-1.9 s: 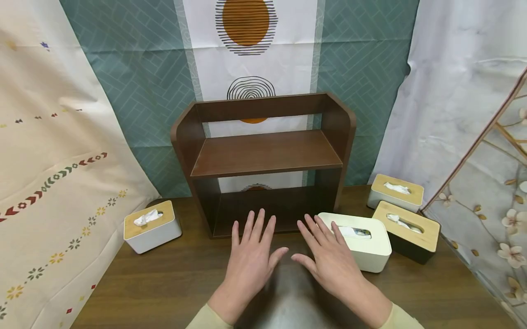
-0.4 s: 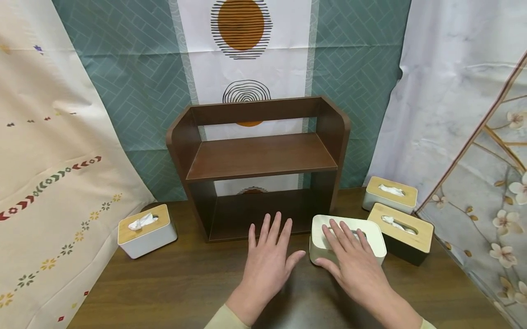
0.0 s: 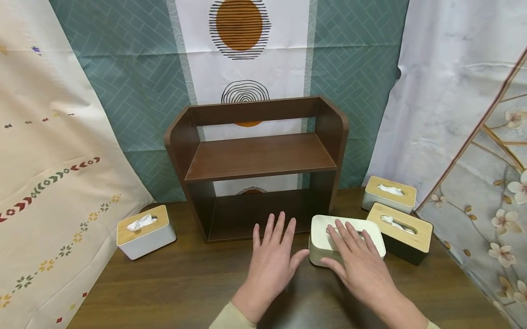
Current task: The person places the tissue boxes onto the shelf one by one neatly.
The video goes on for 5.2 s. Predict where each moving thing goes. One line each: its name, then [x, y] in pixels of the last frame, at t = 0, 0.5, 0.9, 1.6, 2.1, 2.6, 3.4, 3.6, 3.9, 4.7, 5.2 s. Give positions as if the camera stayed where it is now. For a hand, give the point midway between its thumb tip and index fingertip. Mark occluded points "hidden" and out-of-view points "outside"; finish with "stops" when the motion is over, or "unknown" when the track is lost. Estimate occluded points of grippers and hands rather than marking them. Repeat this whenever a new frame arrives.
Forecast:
pale green tissue box: [348, 241] [348, 241] [348, 241] [348, 241] [348, 241] [348, 241] [348, 241] [348, 241] [347, 241] [340, 240] [331, 240]
right hand: [323, 245] [332, 245] [341, 245] [353, 244] [359, 247] [360, 249] [362, 249] [362, 248] [363, 247] [358, 246] [348, 245]

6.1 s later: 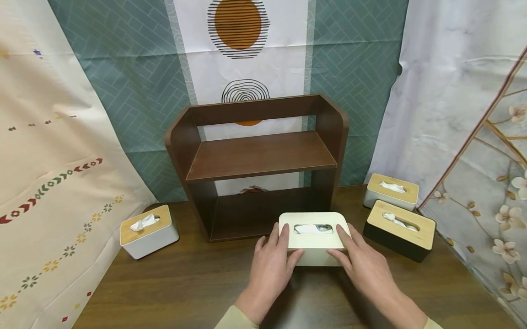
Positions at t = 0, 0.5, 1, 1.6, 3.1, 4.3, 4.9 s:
pale green tissue box: [314, 238] [302, 232] [293, 224] [289, 215] [287, 207] stops
left hand: [292, 238] [282, 234] [273, 227] [271, 217] [271, 209] stops
right hand: [331, 239] [319, 233] [309, 224] [303, 214] [300, 205] [303, 209] [304, 210]

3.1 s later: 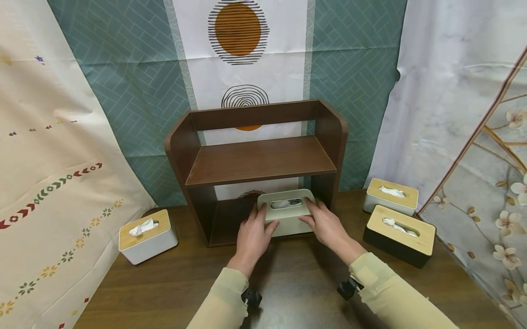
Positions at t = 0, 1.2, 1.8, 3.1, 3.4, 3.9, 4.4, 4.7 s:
left hand: [270, 213] [271, 213] [272, 212] [251, 224] [241, 228] [216, 236] [199, 240] [184, 241]
right hand: [299, 209] [302, 214] [304, 214] [270, 224] [256, 231] [233, 242] [218, 252] [208, 258]

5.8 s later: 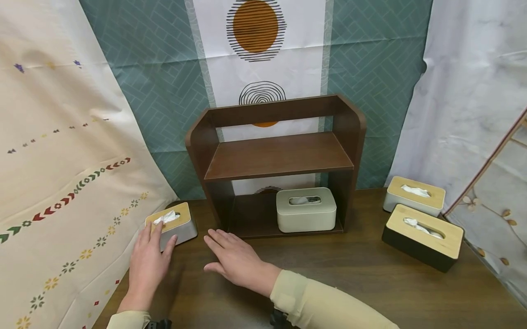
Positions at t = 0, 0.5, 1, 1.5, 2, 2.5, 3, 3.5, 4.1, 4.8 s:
white tissue box with wooden lid: [171, 227] [171, 227] [170, 227] [169, 227] [169, 227] [170, 228] [171, 231] [174, 237] [177, 240] [178, 247]
left hand: [165, 231] [158, 227] [154, 224] [154, 221] [154, 222] [153, 225] [152, 228] [156, 232] [158, 237] [160, 244]
right hand: [202, 253] [196, 250] [193, 250] stops

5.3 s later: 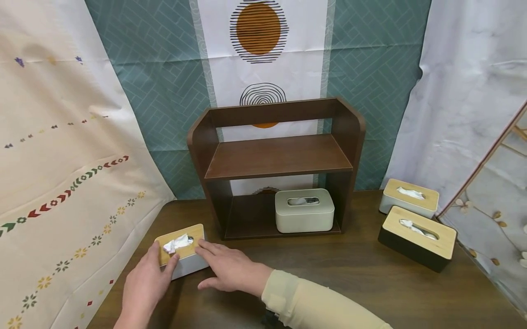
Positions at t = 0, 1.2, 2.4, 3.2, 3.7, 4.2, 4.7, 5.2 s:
white tissue box with wooden lid: [182, 251] [189, 255] [199, 257] [225, 252] [239, 248] [248, 238] [249, 231] [249, 227]
left hand: [162, 249] [172, 256] [182, 258] [206, 254] [221, 250] [231, 241] [233, 233] [234, 228]
right hand: [193, 269] [199, 262] [209, 263] [236, 261] [253, 257] [261, 244] [261, 236] [260, 231]

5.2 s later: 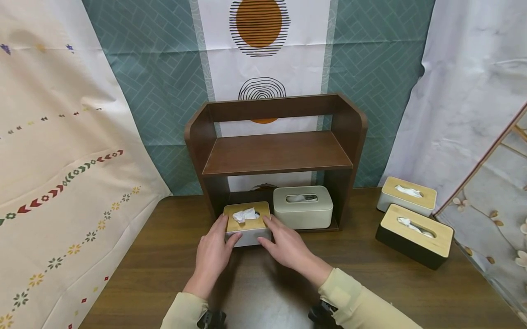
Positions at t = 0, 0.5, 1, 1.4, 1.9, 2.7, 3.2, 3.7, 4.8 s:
white tissue box with wooden lid: [247, 224] [247, 221] [247, 221] [247, 217] [246, 213] stops
left hand: [232, 225] [233, 223] [229, 228] [229, 227] [228, 224] [228, 223] [228, 223] [227, 222] [262, 225]
right hand: [259, 228] [258, 227] [261, 230] [260, 227] [260, 223] [262, 221] [261, 221] [261, 222] [294, 233]

